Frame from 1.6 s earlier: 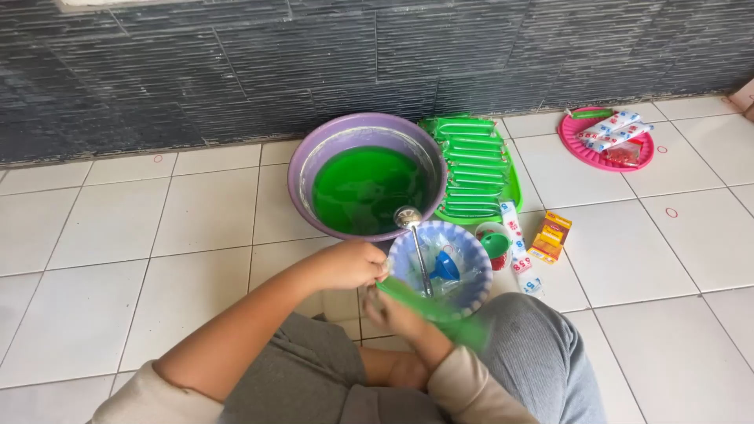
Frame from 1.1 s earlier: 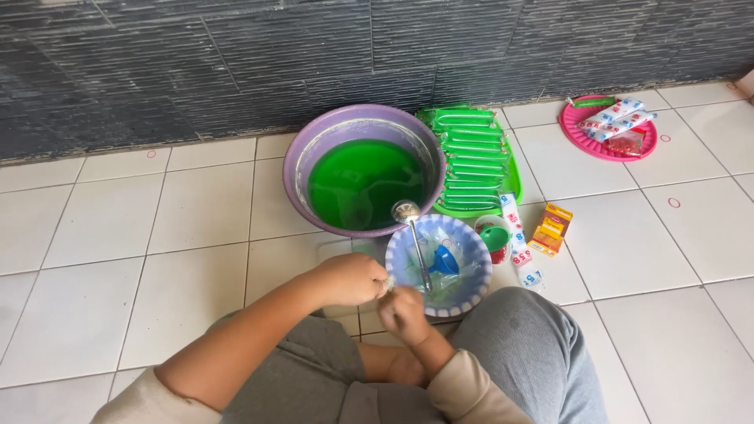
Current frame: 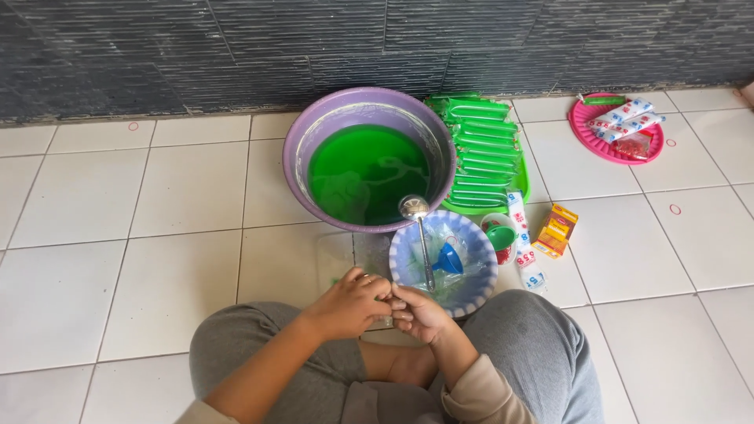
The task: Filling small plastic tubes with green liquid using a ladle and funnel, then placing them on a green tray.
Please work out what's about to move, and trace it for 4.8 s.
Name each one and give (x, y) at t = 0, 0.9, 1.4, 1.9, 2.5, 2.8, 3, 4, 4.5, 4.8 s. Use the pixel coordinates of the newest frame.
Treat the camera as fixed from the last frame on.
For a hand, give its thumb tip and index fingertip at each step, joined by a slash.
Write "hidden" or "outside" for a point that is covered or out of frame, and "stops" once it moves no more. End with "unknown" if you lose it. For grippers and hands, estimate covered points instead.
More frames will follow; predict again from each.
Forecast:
small plastic tube: (383, 294) (365, 289) (363, 291) (362, 289) (362, 282) (367, 285) (384, 266) (490, 137) hidden hidden
left hand: (381, 313)/(378, 316) (364, 284)/(372, 282) (361, 294)/(363, 290) (363, 290)/(363, 290) (365, 286)/(366, 281) (372, 287)/(367, 274) (385, 275)/(378, 259) (462, 122)/(470, 105) (434, 194)/(439, 177) (378, 270)/(383, 263)
right hand: (392, 284)/(386, 296) (380, 289)/(365, 280) (371, 293)/(369, 292) (371, 283)/(367, 288) (363, 282)/(361, 265) (366, 274)/(372, 260) (392, 249)/(394, 247) (504, 135)/(519, 129) (426, 243)/(433, 240) (450, 228)/(452, 224)

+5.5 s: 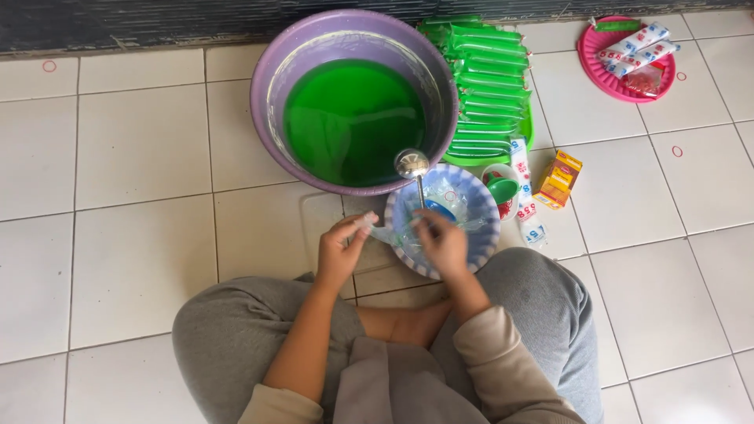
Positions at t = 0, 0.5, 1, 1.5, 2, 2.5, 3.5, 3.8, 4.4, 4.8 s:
metal ladle: (419, 185) (419, 185) (419, 185) (419, 185) (419, 185) (419, 185) (402, 148) (406, 154) (394, 171) (413, 139)
blue funnel: (437, 213) (451, 197) (401, 211) (388, 215) (371, 226) (348, 213) (361, 195) (361, 192) (351, 185) (344, 178)
small plastic tube: (386, 234) (374, 218) (364, 220) (358, 221) (344, 224) hidden hidden hidden (356, 223) (351, 221)
left hand: (370, 227)/(375, 217) (366, 218)/(354, 215) (370, 222)/(361, 217) (359, 216)/(361, 212) (352, 224)/(354, 215) (344, 212)/(338, 223) (353, 205)/(347, 222) (356, 204)/(358, 208) (349, 201)/(350, 205) (344, 195)/(345, 199)
right hand: (418, 225)/(417, 216) (456, 210)/(460, 211) (412, 233)/(415, 232) (397, 232)/(390, 233) (381, 238)/(373, 238) (407, 234)/(401, 213) (395, 160)/(403, 159) (432, 136)/(421, 155) (424, 188)/(419, 200) (445, 190)/(437, 190)

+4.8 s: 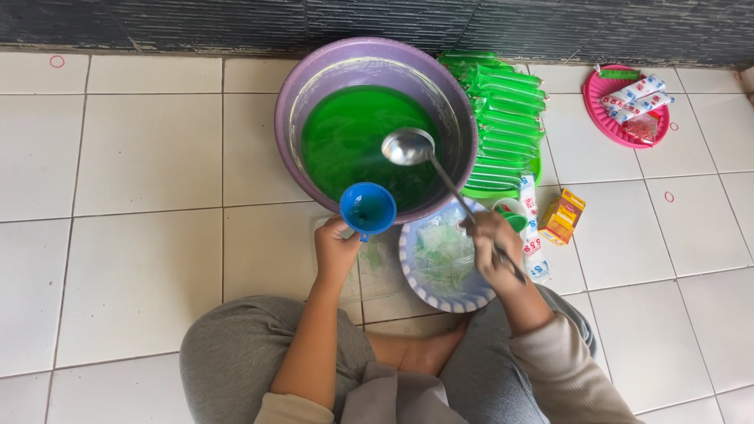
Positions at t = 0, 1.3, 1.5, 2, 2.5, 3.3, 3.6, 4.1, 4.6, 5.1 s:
metal ladle: (444, 179) (428, 213) (421, 229) (437, 188) (442, 177) (440, 193) (438, 205) (448, 215) stops
blue funnel: (368, 208) (373, 212) (371, 212) (364, 205) (357, 201) (355, 201) (356, 203) (374, 216) (433, 248) (442, 267)
small plastic tube: (371, 252) (372, 253) (372, 254) hidden hidden hidden hidden (375, 253) (378, 253) (389, 256)
left hand: (365, 225)/(367, 229) (366, 223)/(370, 215) (365, 222)/(369, 216) (368, 221)/(367, 217) (364, 223)/(359, 224) (363, 222)/(358, 228) (365, 224)/(358, 233) (382, 234)/(372, 244) (390, 242)/(390, 235) (394, 261)/(387, 236)
right hand: (479, 236)/(467, 233) (461, 238)/(449, 244) (442, 289)/(441, 278) (436, 201)/(440, 198) (480, 173)/(461, 187) (496, 204)/(476, 209) (472, 213)/(460, 217) (462, 242)/(445, 244) (441, 269)/(439, 256) (387, 257)/(390, 245)

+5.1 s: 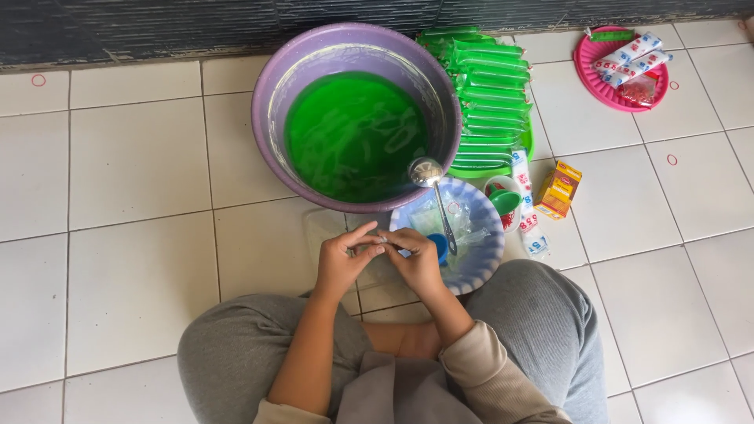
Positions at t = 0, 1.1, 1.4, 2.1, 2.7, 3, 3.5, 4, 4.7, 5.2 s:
small plastic tube: (379, 244) (421, 276) (396, 239) (449, 235) (452, 241) (451, 246) (443, 259) (430, 276) (438, 226) (396, 264)
left hand: (384, 248)/(375, 224) (438, 250)/(441, 258) (388, 224)/(395, 218) (441, 221)/(445, 220) (460, 239)/(462, 249) (459, 247)/(465, 257) (448, 262)/(460, 264) (431, 276)/(441, 279) (409, 236)/(396, 241) (378, 262)/(381, 261)
right hand: (378, 245)/(379, 232) (396, 288)/(391, 281) (401, 245)/(394, 236) (435, 238)/(451, 234) (501, 220)/(503, 220) (500, 223)/(504, 221) (513, 208)/(517, 208) (466, 312)/(444, 314) (356, 277)/(354, 262) (405, 310)/(403, 311)

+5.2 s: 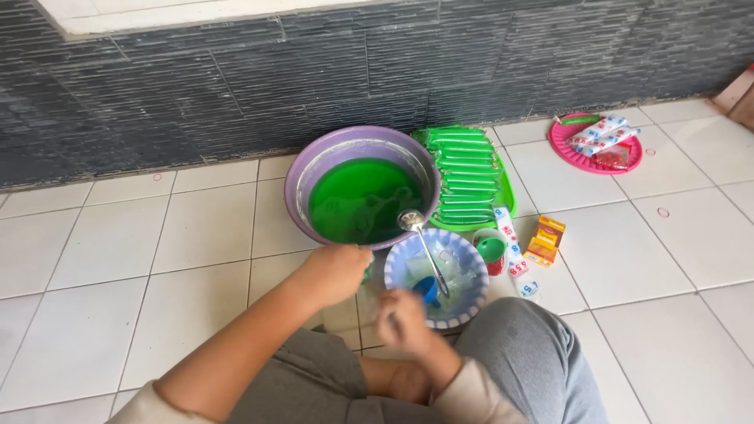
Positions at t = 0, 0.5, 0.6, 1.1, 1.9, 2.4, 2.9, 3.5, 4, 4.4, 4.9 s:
small plastic tube: (368, 271) (393, 288) (347, 356) (357, 349) (351, 300) (353, 286) (348, 292) (351, 279) (385, 250) (472, 221) (458, 220)
red rubber band: hidden hidden hidden hidden (373, 299) (371, 292) (370, 297) (391, 270) (408, 248) hidden hidden
left hand: (353, 268)/(357, 269) (370, 294)/(374, 296) (369, 291)/(374, 292) (368, 303)/(371, 310) (353, 296)/(366, 307) (363, 289)/(371, 292) (367, 295)/(370, 291) (368, 295)/(368, 289) (385, 281)/(381, 267) (396, 257)/(400, 240) (390, 252)/(401, 249)
right hand: (379, 315)/(378, 316) (394, 286)/(399, 291) (372, 303)/(378, 305) (399, 307)/(405, 302) (399, 291)/(396, 307) (385, 283)/(370, 288) (375, 297)/(370, 297) (371, 284)/(370, 289) (397, 264)/(414, 242) (484, 226)/(482, 231) (458, 226)/(498, 214)

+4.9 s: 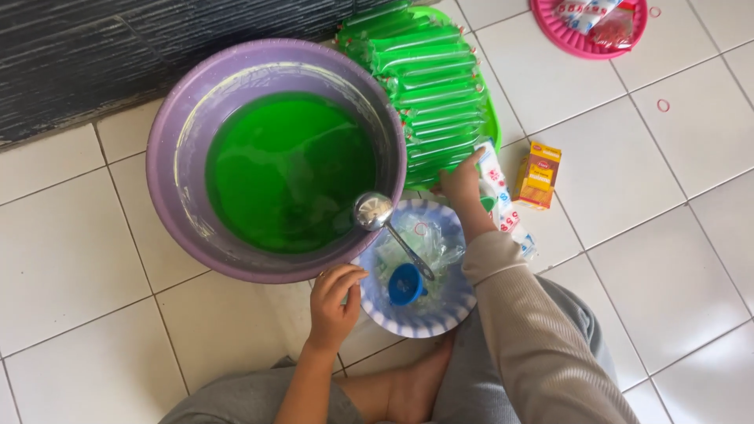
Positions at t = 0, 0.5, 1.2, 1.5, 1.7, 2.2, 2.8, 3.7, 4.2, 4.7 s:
small plastic tube: hidden hidden hidden (442, 240) (445, 246) (453, 261) (334, 337) (329, 303) (365, 322) (341, 310)
left hand: (354, 276)/(369, 273) (359, 280)/(373, 278) (363, 310)/(382, 309) (340, 324)/(355, 318) (351, 329)/(364, 324) (350, 332)/(361, 325) (328, 308)/(343, 288) (285, 310)/(281, 303) (356, 326)/(363, 321) (348, 317)/(338, 319)
right hand: (429, 177)/(480, 152) (434, 182)/(437, 179) (421, 246)/(415, 238) (442, 231)/(441, 228) (447, 252)/(445, 238) (457, 253)/(459, 241) (332, 411)/(331, 416) (369, 302)/(370, 289) (358, 329)/(354, 322) (429, 249)/(430, 244)

